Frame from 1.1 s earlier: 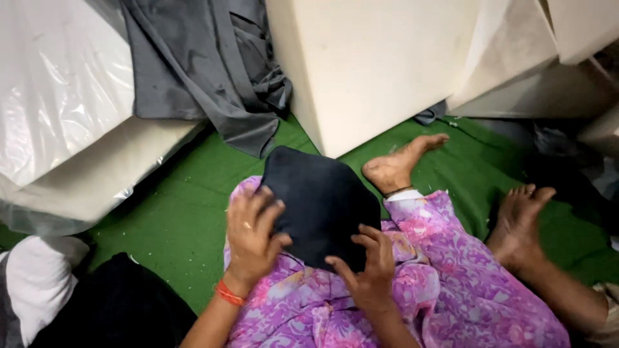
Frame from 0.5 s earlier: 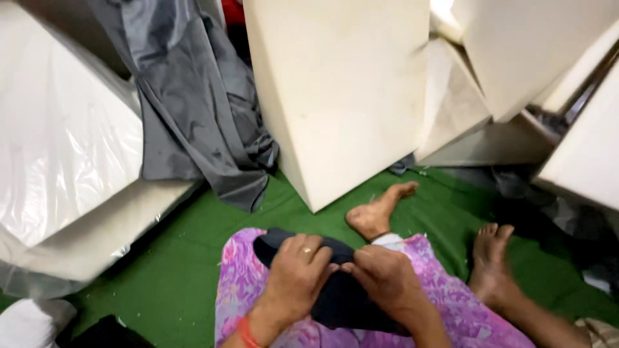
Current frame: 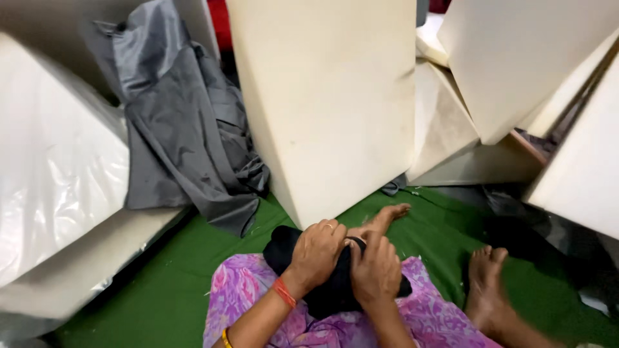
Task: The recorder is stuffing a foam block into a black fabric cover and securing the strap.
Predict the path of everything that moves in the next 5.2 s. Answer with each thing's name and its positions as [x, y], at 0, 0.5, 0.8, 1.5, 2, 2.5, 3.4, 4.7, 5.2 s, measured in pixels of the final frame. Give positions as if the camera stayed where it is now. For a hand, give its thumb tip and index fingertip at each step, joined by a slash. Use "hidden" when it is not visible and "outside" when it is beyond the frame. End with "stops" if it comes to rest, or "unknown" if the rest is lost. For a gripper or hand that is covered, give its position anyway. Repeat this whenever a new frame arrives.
black fabric-covered foam cushion: [335, 278] [340, 274] [335, 274] [330, 273] [332, 274] [329, 279] [303, 304] [310, 339] [308, 342]
left hand: [348, 243]/[340, 238] [356, 236]/[351, 229] [349, 229]/[340, 231] [331, 232]/[312, 232] [323, 237]/[302, 235] [305, 237]/[284, 244] [318, 278]/[304, 279] [272, 322]/[267, 291] [283, 312]/[277, 305]
right hand: [351, 243]/[368, 236] [365, 238]/[369, 231] [354, 222]/[360, 221] [357, 238]/[370, 249] [365, 253]/[366, 261] [374, 267]/[375, 282] [332, 305]/[340, 283] [381, 278]/[372, 269] [378, 279]/[369, 270]

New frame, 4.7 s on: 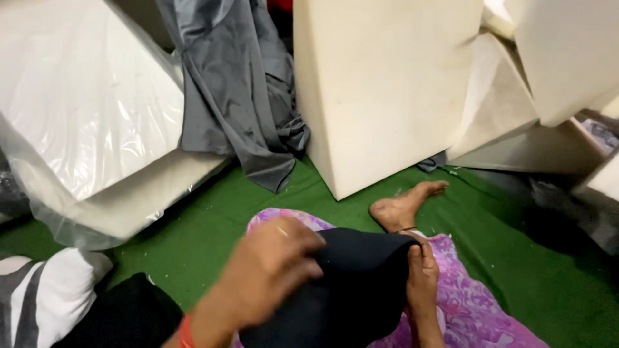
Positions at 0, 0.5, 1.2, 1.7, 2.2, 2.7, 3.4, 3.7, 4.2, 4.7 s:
black fabric-covered foam cushion: [339, 288] [336, 291] [342, 282] [335, 289] [330, 285] [326, 284] [324, 282] [330, 289] [338, 299] [316, 292]
left hand: [308, 264]/[305, 236] [318, 257]/[312, 251] [320, 281]/[321, 251] [324, 292]/[307, 286] [309, 286]/[297, 273] [296, 271]/[269, 264] [301, 237]/[277, 237] [331, 254]/[315, 248] [316, 265]/[305, 261] [297, 241]/[298, 250]
right hand: [412, 245]/[403, 236] [408, 246]/[399, 237] [406, 250]/[401, 240] [322, 310]/[336, 254] [321, 307]/[341, 249] [323, 303]/[342, 270] [314, 307]/[334, 270] [322, 309]/[340, 265] [404, 253]/[379, 256] [398, 260]/[386, 263]

